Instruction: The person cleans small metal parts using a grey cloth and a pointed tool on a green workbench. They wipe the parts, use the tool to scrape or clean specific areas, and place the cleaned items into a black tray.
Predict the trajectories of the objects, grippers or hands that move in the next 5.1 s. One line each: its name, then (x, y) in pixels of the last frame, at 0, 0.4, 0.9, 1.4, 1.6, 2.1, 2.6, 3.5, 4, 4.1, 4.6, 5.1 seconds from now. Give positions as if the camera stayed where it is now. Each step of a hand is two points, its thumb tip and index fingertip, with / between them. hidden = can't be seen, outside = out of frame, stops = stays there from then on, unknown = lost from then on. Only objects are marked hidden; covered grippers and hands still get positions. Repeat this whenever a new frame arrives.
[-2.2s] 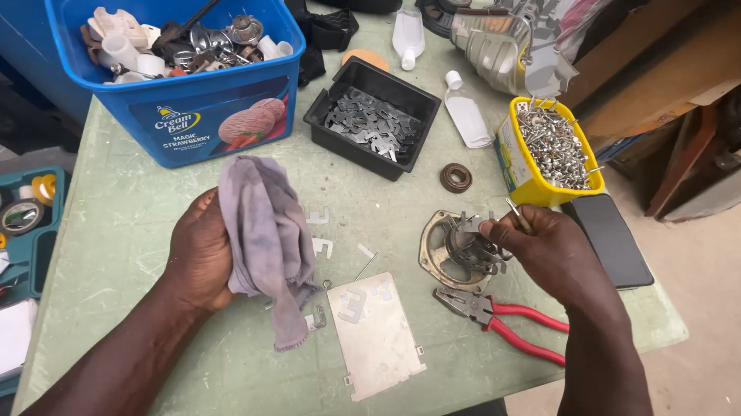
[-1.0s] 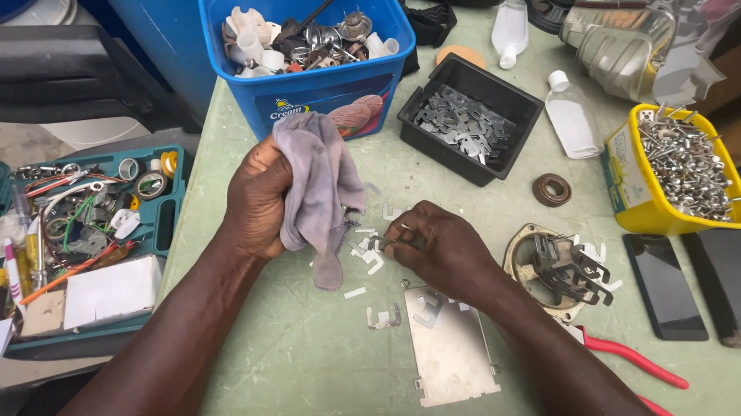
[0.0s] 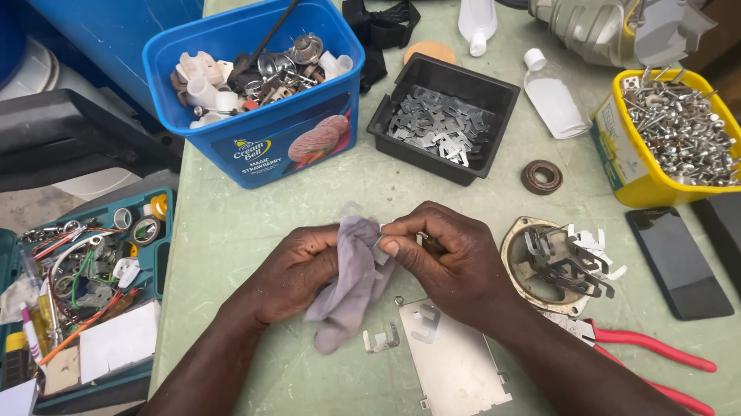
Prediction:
grey cloth: (351, 281) (348, 284) (373, 287) (380, 280) (385, 285) (386, 287) (383, 291) (374, 291) (372, 286) (369, 287) (371, 286) (356, 284)
small pointed tool: (430, 242) (436, 234) (429, 237) (433, 240) (436, 238) (437, 230) (436, 235) (430, 230) (435, 225) (433, 227) (430, 230) (439, 219)
E-shaped metal plate: (381, 248) (388, 250) (380, 228) hidden hidden hidden hidden (380, 227) (387, 224) (386, 223) (383, 222) (386, 216)
left hand: (352, 248)/(370, 260) (355, 245)/(367, 251) (386, 247)/(389, 263) (391, 253)/(391, 262) (392, 254)/(398, 268) (394, 253)/(391, 273) (396, 263)/(387, 273) (384, 247)/(387, 250) (381, 247)/(383, 247) (368, 236)/(376, 250) (370, 236)/(376, 251) (355, 224)/(373, 243)
right hand: (389, 241)/(378, 229) (406, 231)/(384, 226) (400, 234)/(386, 224) (402, 238)/(389, 236) (408, 239)/(393, 238) (399, 239)/(405, 247) (397, 245)/(408, 255) (392, 233)/(396, 244) (402, 226)/(406, 238) (400, 225)/(404, 240) (396, 227)/(397, 241) (413, 217)/(405, 227)

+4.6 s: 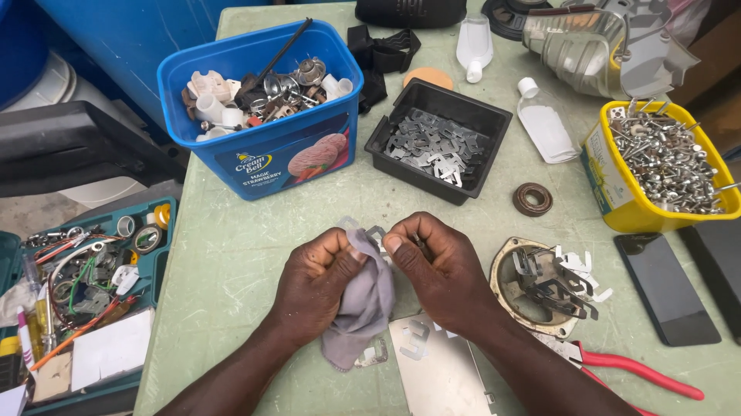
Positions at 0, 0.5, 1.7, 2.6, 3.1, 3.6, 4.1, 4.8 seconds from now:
grey cloth: (362, 298) (348, 295) (350, 292) (322, 254) (288, 243) (271, 225) (273, 226) (284, 232)
small pointed tool: (421, 245) (430, 234) (409, 257) (437, 255) hidden hidden hidden hidden
E-shaped metal plate: (376, 236) (378, 229) hidden (384, 246) (562, 261) hidden hidden hidden
left hand: (363, 248)/(368, 264) (349, 236)/(366, 255) (356, 241)/(361, 236) (287, 212)/(300, 197) (238, 190)/(271, 198) (224, 190)/(233, 190) (233, 190)/(243, 191) (246, 194)/(257, 193)
right hand: (388, 240)/(389, 254) (405, 232)/(397, 241) (381, 263)/(374, 265) (407, 254)/(410, 257) (572, 271)/(586, 283) (355, 286)/(348, 256) (367, 289)/(362, 263) (375, 297)/(369, 270)

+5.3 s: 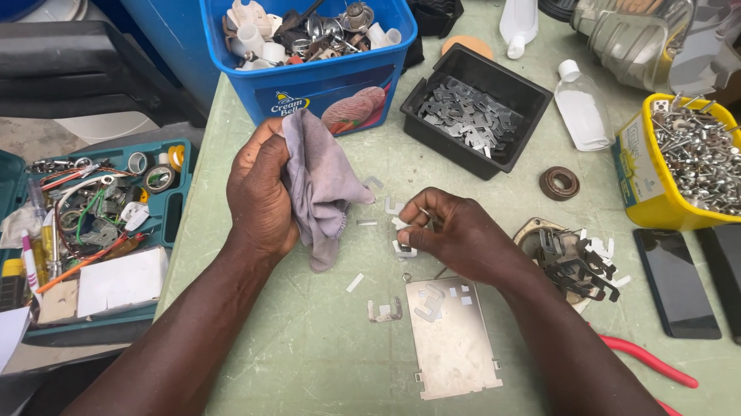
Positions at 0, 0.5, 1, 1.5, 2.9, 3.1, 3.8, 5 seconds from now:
grey cloth: (320, 183) (324, 186) (367, 219) (390, 238) (382, 227) (389, 233) (381, 239) (386, 247)
small pointed tool: (430, 218) (438, 212) (479, 190) (465, 206) (454, 211) stops
E-shaped metal plate: (401, 225) (408, 233) (427, 199) (415, 199) (402, 195) (398, 188) (407, 195) (400, 193)
left hand: (287, 137)/(299, 136) (293, 141)/(305, 139) (356, 195)/(381, 189) (395, 214)/(407, 195) (379, 184)/(391, 210) (411, 204)/(411, 210) (388, 196)/(389, 217) (404, 212)/(399, 220)
right hand: (405, 238)/(403, 227) (416, 217)/(399, 207) (452, 181)/(436, 169) (438, 187)/(435, 158) (416, 211)/(413, 193) (415, 202)/(409, 185) (416, 204)/(411, 188) (418, 208)/(410, 193)

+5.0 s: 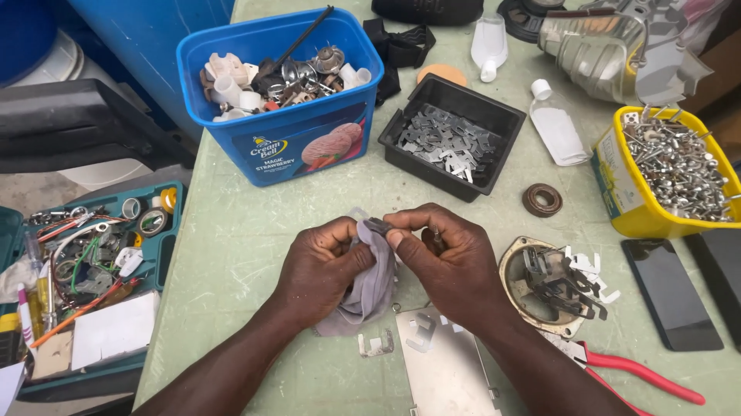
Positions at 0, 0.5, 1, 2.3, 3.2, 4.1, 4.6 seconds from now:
grey cloth: (368, 281) (367, 281) (361, 282) (304, 242) (286, 220) (356, 266) (357, 263)
small pointed tool: (434, 239) (437, 236) (424, 248) (686, 251) (399, 232) (436, 230) (419, 236)
E-shaped metal plate: hidden hidden hidden (384, 239) (378, 235) (370, 216) (374, 226)
left hand: (383, 245)/(380, 252) (372, 234)/(376, 275) (370, 231)/(373, 250) (277, 185)/(282, 206) (231, 173)/(267, 178) (368, 238)/(381, 226) (354, 217)/(369, 249)
right hand: (395, 240)/(387, 227) (397, 234)/(390, 228) (389, 235)/(377, 227) (641, 239)/(633, 193) (399, 241)/(398, 238) (395, 231)/(397, 223) (383, 238)/(380, 237)

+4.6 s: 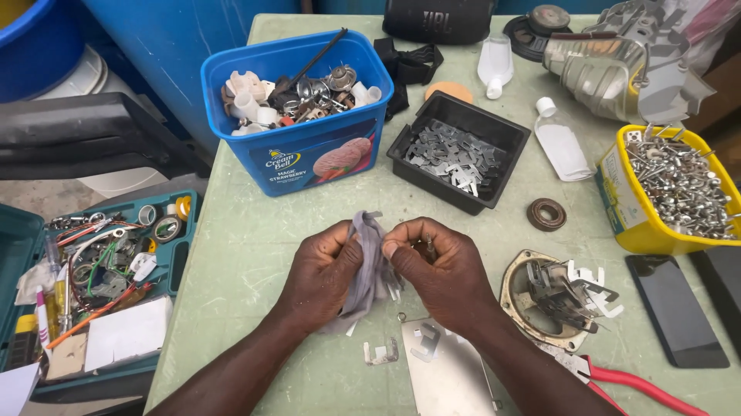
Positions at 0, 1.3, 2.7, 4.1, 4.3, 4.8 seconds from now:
grey cloth: (364, 272) (363, 275) (368, 275) (373, 284) (357, 290) (312, 259)
E-shaped metal plate: (381, 237) hidden hidden (392, 236) (398, 231) (415, 195)
left hand: (362, 228)/(375, 259) (374, 232)/(374, 240) (377, 237)/(371, 254) (385, 261)/(372, 280) (367, 244)/(359, 279) (298, 208)/(310, 230)
right hand: (389, 248)/(387, 248) (387, 259)/(386, 270) (394, 254)/(394, 264) (403, 252)/(399, 254) (418, 230)/(410, 232) (462, 186)/(471, 160)

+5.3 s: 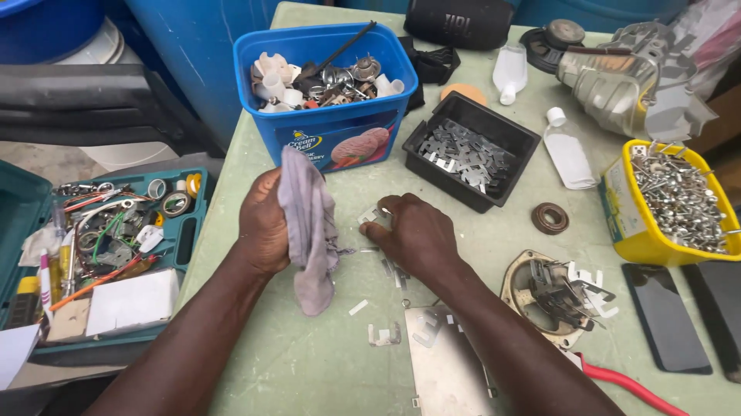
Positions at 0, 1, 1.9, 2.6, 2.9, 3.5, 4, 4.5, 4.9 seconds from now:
grey cloth: (308, 225) (376, 258) (379, 267) (356, 262) (356, 262) (361, 277) (365, 285) (364, 281) (374, 279)
small pointed tool: hidden (445, 227) (445, 229) (447, 230) (451, 222) (433, 237) (439, 232) (443, 229) (452, 226)
E-shaped metal plate: (374, 216) (399, 216) hidden (404, 224) (403, 204) (394, 222) (406, 232) (399, 223) (419, 206)
left hand: (293, 173)/(309, 196) (382, 224)/(389, 225) (381, 224)/(387, 237) (359, 208)/(389, 217) (355, 191)/(367, 209) (391, 213)/(389, 224) (400, 231)/(407, 235) (380, 208)/(391, 219) (379, 240)/(395, 219)
right hand: (367, 224)/(382, 206) (402, 232)/(405, 226) (409, 225)/(407, 230) (417, 236)/(416, 241) (418, 215)/(416, 219) (401, 244)/(405, 247) (410, 243)/(405, 236) (408, 224)/(407, 204) (414, 215)/(411, 196)

